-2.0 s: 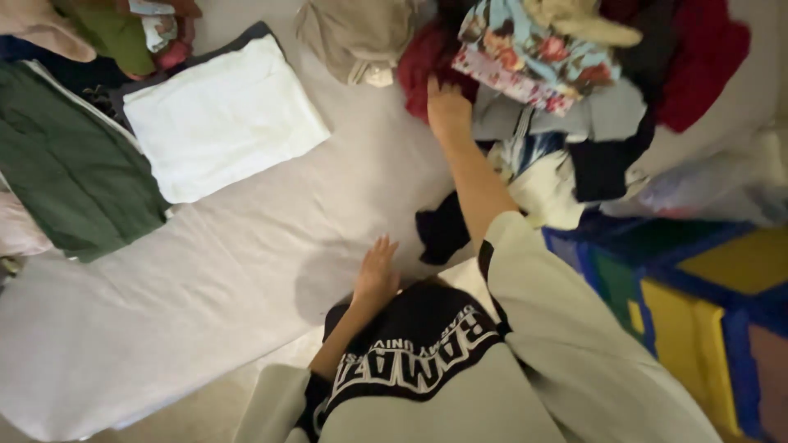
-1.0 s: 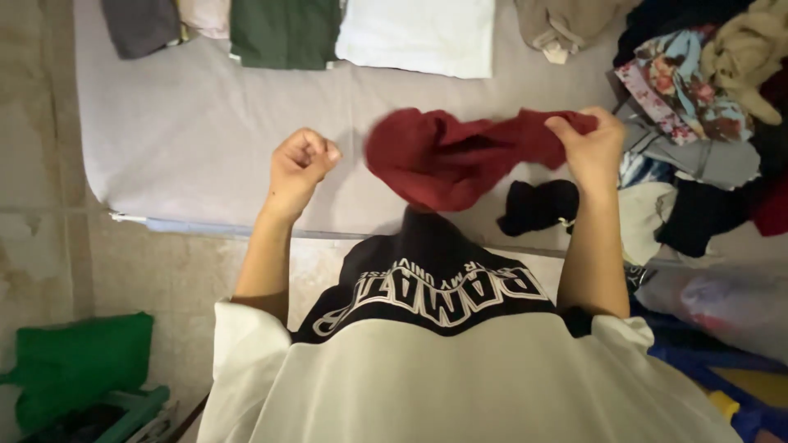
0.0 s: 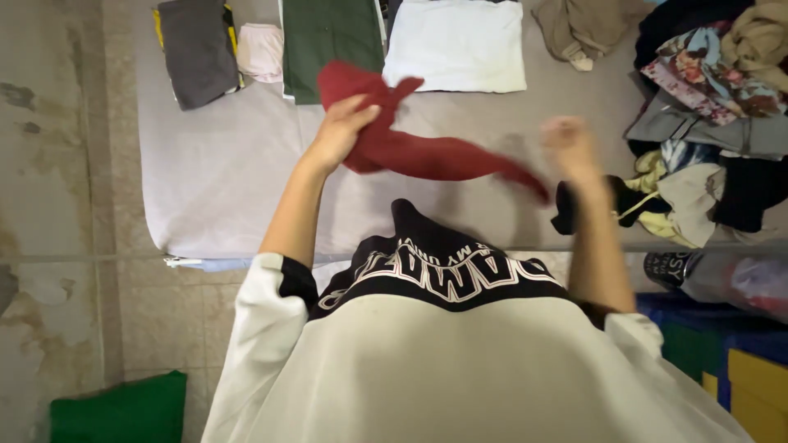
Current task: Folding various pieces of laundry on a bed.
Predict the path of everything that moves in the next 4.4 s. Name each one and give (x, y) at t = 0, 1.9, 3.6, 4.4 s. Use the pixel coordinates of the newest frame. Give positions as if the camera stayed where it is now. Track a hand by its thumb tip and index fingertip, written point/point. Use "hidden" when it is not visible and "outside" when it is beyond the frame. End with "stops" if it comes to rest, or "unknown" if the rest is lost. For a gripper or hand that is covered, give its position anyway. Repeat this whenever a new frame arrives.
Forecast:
dark red long-sleeved top: (400, 138) (465, 128) (555, 12) (431, 165)
left hand: (375, 108)/(385, 103) (480, 83)/(484, 69) (258, 37)/(270, 26) (363, 232)/(339, 221)
right hand: (552, 126)/(550, 128) (469, 35)/(488, 4) (644, 35)/(641, 11) (488, 245)/(484, 231)

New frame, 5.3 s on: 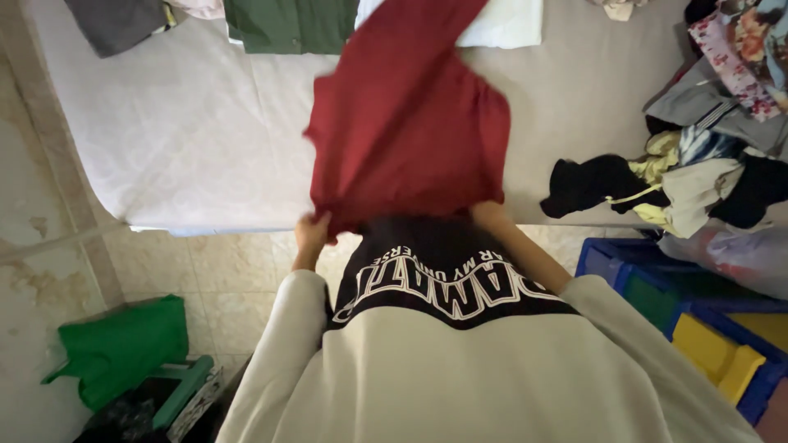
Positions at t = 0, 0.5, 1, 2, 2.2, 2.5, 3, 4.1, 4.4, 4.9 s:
dark red long-sleeved top: (406, 135) (410, 139) (420, 136) (406, 157) (404, 162) (404, 165) (410, 169) (410, 155) (404, 157) (408, 162)
left hand: (330, 211)/(327, 216) (332, 139)/(306, 109) (365, 94)/(345, 65) (383, 152)/(359, 130) (368, 152)/(356, 141) (350, 192)/(347, 185) (325, 112)/(328, 96) (358, 169)/(363, 149) (360, 146)/(354, 134) (360, 234)/(350, 236)
right hand: (477, 218)/(477, 215) (476, 127)/(494, 108) (490, 119)/(502, 98) (484, 159)/(482, 148) (485, 163)/(482, 158) (482, 182)/(482, 170) (518, 162)/(514, 154) (436, 138)/(438, 134) (461, 155)/(463, 153) (450, 237)/(458, 213)

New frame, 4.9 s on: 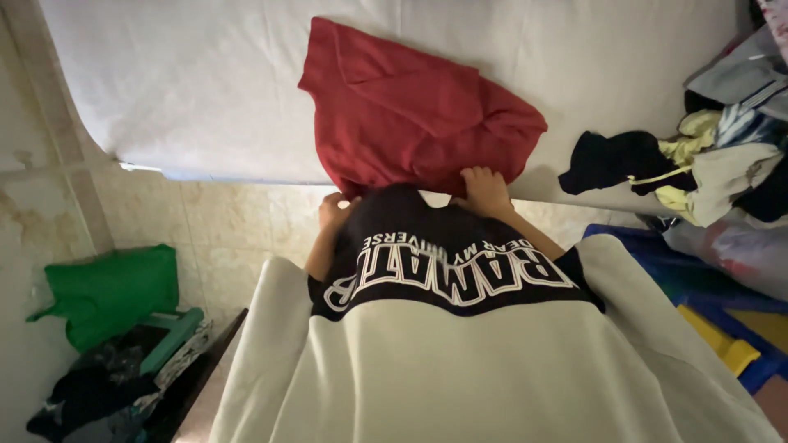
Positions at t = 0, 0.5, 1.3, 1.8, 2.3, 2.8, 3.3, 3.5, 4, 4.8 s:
dark red long-sleeved top: (412, 117) (414, 119) (401, 100) (396, 99) (391, 99) (395, 98) (393, 99) (393, 98) (401, 97) (406, 100)
left hand: (356, 193)/(346, 194) (338, 178)/(320, 163) (311, 121)/(298, 101) (299, 132)/(293, 117) (363, 105)/(342, 98) (365, 71)/(371, 71) (410, 157)/(417, 140) (401, 159)/(408, 149) (359, 94)/(358, 90) (377, 96)/(358, 94)
right hand: (451, 203)/(462, 177) (479, 188)/(476, 171) (492, 145)/(501, 134) (492, 149)/(510, 135) (496, 145)/(501, 140) (485, 131)/(499, 118) (396, 131)/(394, 85) (407, 131)/(394, 99) (440, 133)/(435, 132) (448, 122)/(452, 123)

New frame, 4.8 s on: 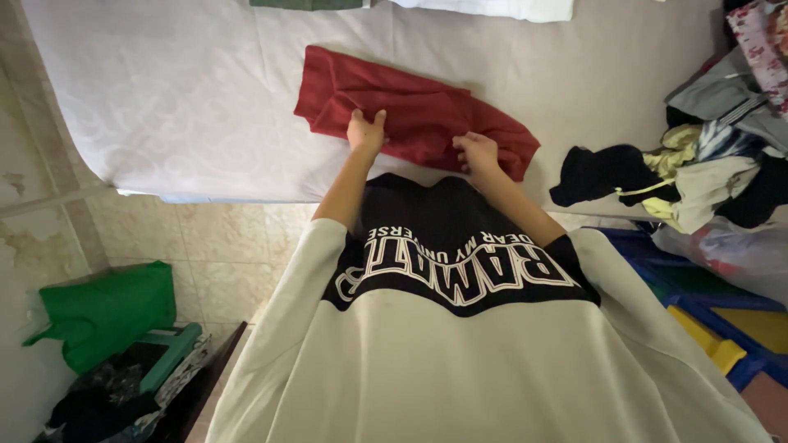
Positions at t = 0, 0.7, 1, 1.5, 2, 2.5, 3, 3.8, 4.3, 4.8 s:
dark red long-sleeved top: (412, 114) (414, 116) (406, 111) (361, 91) (351, 94) (352, 84) (351, 88) (399, 89) (399, 107) (410, 106)
left hand: (385, 110)/(365, 108) (400, 125)/(372, 97) (430, 155)/(443, 122) (378, 120)/(371, 111) (342, 129)/(328, 99) (310, 102)/(307, 94) (331, 105)/(325, 104) (380, 106)/(350, 104) (391, 134)/(384, 127) (372, 89)/(367, 87)
right hand: (454, 136)/(458, 136) (495, 130)/(513, 136) (501, 133)/(504, 141) (395, 119)/(392, 102) (386, 101)/(420, 69) (399, 101)/(413, 79) (397, 95)/(421, 72) (405, 162)/(404, 133) (437, 98)/(443, 107) (425, 60)/(434, 68)

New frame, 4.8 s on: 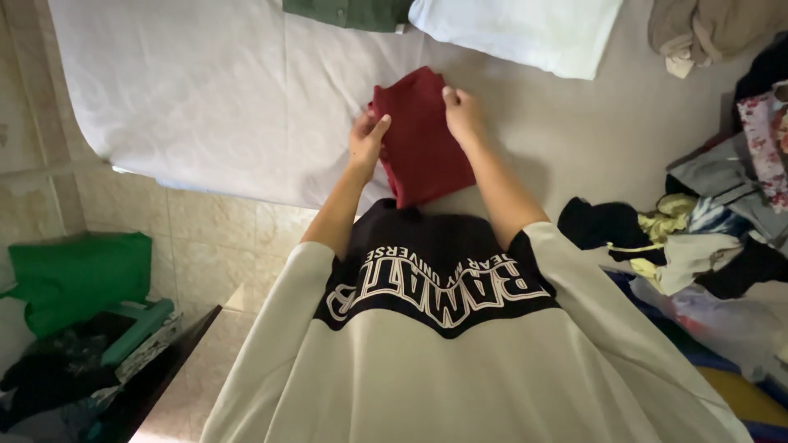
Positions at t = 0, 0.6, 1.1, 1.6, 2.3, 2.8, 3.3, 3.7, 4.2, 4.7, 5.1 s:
dark red long-sleeved top: (421, 138) (414, 139) (408, 140) (416, 170) outside outside outside outside outside outside outside
left hand: (386, 119)/(380, 114) (357, 111)/(357, 123) (394, 151)/(379, 152) (402, 195)/(397, 182) outside outside outside outside outside outside outside
right hand: (441, 94)/(449, 101) (455, 97)/(456, 103) (443, 130)/(455, 136) (431, 189)/(427, 180) outside outside outside outside outside outside (389, 19)/outside

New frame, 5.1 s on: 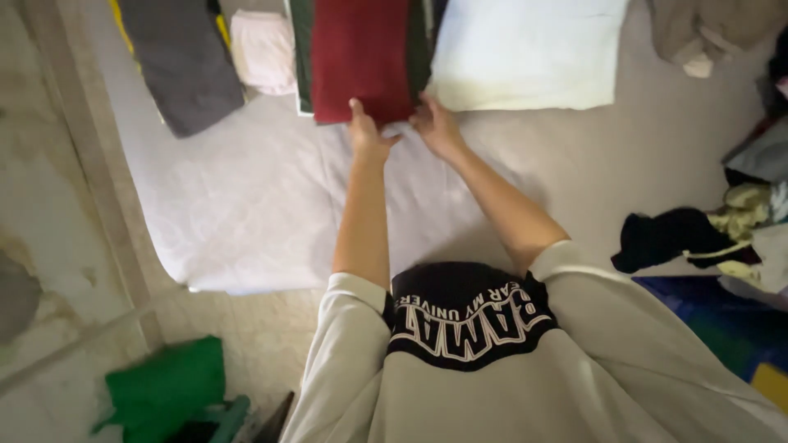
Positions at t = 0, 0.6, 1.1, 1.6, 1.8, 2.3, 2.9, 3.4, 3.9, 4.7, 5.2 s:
dark red long-sleeved top: (362, 59) (325, 93) (199, 161) (180, 182) stops
cream tank top: (770, 256) (770, 256) (770, 256) (770, 256) (770, 256) (684, 283) outside (676, 344) (547, 255) (424, 181) (412, 191)
small black garment: (665, 240) (665, 240) (665, 240) (665, 240) (665, 240) (566, 254) (588, 245) stops
left hand: (352, 98)/(363, 105) (311, 131)/(317, 124) (197, 221)/(185, 208) (343, 196)/(290, 185) (441, 233)/(411, 187) (530, 272)/(511, 240) (685, 310)/(728, 298) (588, 327)/(586, 297) (413, 261)/(420, 249) (401, 246)/(386, 228) (390, 250)/(382, 249)
right hand: (412, 118)/(422, 94) (411, 147)/(385, 159) (205, 119)/(192, 120) (373, 172)/(365, 178) (470, 206)/(463, 199) (641, 275)/(670, 280) (753, 353)/(761, 333) outside (633, 223)/(622, 218) (489, 237)/(495, 235) (487, 240)/(489, 229)

